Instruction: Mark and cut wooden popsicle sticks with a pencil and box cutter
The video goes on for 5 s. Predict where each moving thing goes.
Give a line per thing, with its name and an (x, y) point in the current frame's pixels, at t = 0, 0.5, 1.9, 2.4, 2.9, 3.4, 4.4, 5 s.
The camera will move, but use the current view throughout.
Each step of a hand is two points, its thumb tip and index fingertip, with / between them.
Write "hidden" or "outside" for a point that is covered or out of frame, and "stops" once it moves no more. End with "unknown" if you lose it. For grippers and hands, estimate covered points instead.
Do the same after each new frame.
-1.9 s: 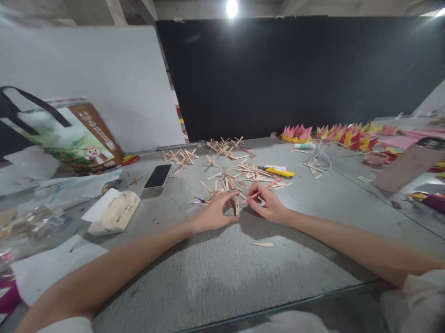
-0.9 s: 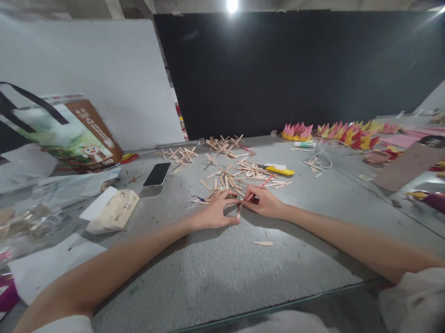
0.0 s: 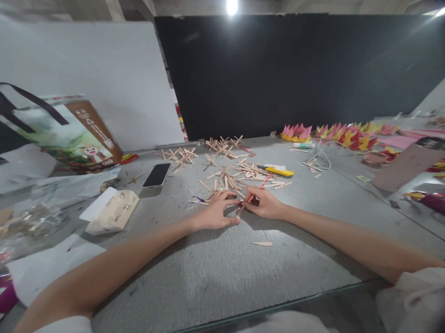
pink pencil: (254, 193) (253, 193) (256, 192) (258, 190) (252, 190) (258, 191) (267, 212) (265, 211)
wooden popsicle stick: (239, 210) (239, 210) (240, 210) (239, 210) (237, 209) (237, 210) (234, 202) (233, 201)
left hand: (242, 225)/(244, 206) (242, 225)/(243, 205) (242, 224)/(244, 207) (240, 221)/(245, 201) (242, 221)/(242, 199) (242, 223)/(240, 197) (235, 212)/(238, 188) (235, 212)/(239, 188)
right hand: (242, 203)/(249, 204) (241, 202)/(249, 203) (242, 202)/(249, 204) (243, 197)/(248, 199) (248, 193)/(247, 190) (247, 192)/(257, 191) (246, 206)/(241, 206) (244, 206)/(240, 206)

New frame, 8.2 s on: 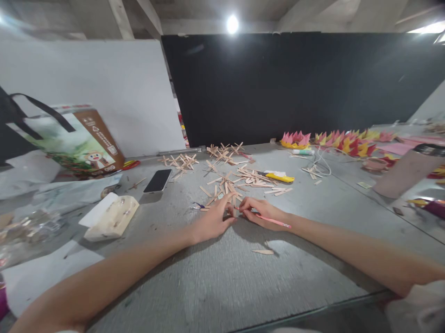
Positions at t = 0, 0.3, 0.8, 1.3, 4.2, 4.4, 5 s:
pink pencil: (266, 218) (266, 219) (265, 219) (266, 219) hidden (309, 166) (272, 219)

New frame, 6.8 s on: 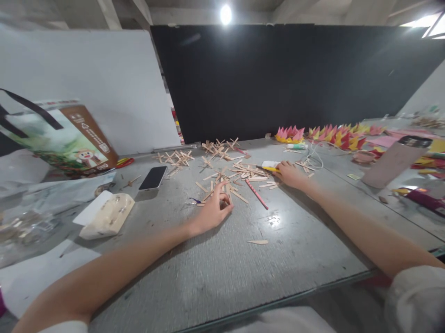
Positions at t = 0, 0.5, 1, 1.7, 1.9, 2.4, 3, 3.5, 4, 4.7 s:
yellow and black box cutter: (273, 170) (251, 181) (239, 200) stops
wooden popsicle stick: (229, 195) (217, 188) stops
left hand: (233, 206)/(230, 183) (227, 195)/(218, 182) (229, 194)/(219, 189) stops
right hand: (275, 172)/(277, 171) (253, 185)/(249, 183) (245, 206)/(233, 191) stops

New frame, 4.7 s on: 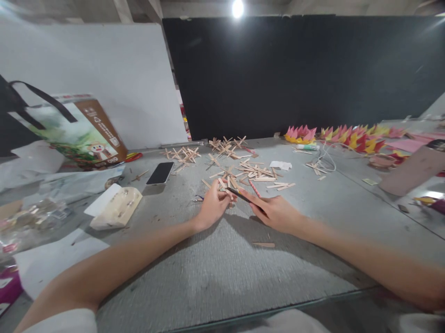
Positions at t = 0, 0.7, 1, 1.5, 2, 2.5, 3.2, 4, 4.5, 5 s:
yellow and black box cutter: (247, 200) (247, 200) (247, 199) (247, 201) (246, 202) (247, 202) (245, 202) (242, 200) (241, 195) (239, 193)
right hand: (253, 206)/(241, 190) (253, 206)/(242, 190) (253, 206)/(241, 190) (253, 207)/(240, 191) (253, 209)/(241, 193) (253, 210)/(240, 194) (250, 209)/(237, 192) (248, 206)/(235, 190) (246, 202)/(231, 190) (244, 198)/(229, 191)

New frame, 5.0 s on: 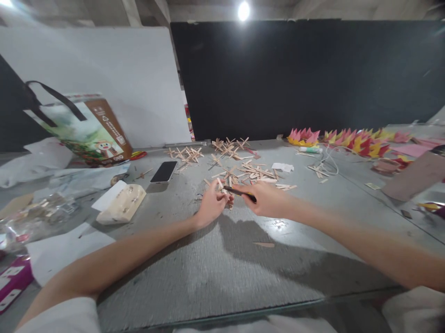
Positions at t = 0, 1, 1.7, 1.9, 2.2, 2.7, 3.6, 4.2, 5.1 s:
left hand: (234, 194)/(225, 184) (233, 194)/(227, 185) (234, 194)/(229, 186) (233, 194)/(230, 188) (232, 198)/(232, 189) (232, 198)/(231, 192) (232, 198)/(231, 190) (231, 198)/(230, 190) (230, 195)/(225, 194)
right hand: (246, 198)/(230, 191) (244, 200)/(230, 191) (250, 202)/(238, 186) (249, 203)/(236, 192) (251, 201)/(240, 195) (247, 201)/(237, 195) stops

